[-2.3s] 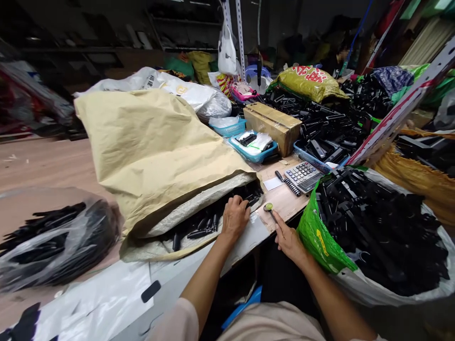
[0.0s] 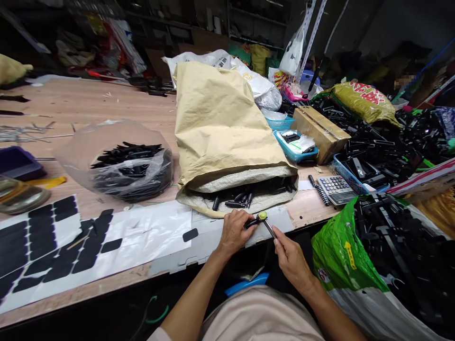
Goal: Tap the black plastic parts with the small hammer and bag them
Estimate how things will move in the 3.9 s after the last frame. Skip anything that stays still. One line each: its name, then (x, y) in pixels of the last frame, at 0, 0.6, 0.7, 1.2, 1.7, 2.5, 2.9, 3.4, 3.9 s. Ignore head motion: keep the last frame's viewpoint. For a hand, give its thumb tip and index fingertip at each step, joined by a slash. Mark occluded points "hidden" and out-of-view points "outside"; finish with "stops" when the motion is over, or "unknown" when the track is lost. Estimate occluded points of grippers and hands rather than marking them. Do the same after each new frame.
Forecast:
small hammer with yellow-green head: (267, 224) (301, 209) (300, 209) (300, 208) (299, 207) (300, 209) (299, 209) (300, 208) (267, 220)
black plastic part: (252, 223) (255, 223) (259, 242) hidden hidden hidden hidden hidden hidden
black plastic part: hidden hidden hidden hidden hidden (279, 191) (277, 191) (257, 216) (253, 219)
left hand: (254, 225)/(254, 221) (256, 226)/(257, 221) (259, 245)/(263, 237) (254, 273)/(259, 263) (201, 200)/(220, 185) (279, 195)/(279, 191) (274, 195)/(274, 192) (255, 221)/(256, 214) (256, 221)/(256, 217)
right hand: (276, 240)/(269, 226) (304, 226)/(304, 213) (303, 226)/(303, 213) (303, 225)/(303, 212) (304, 225)/(302, 211) (303, 226)/(302, 211) (303, 225)/(303, 211) (304, 225)/(303, 213) (276, 239)/(270, 221)

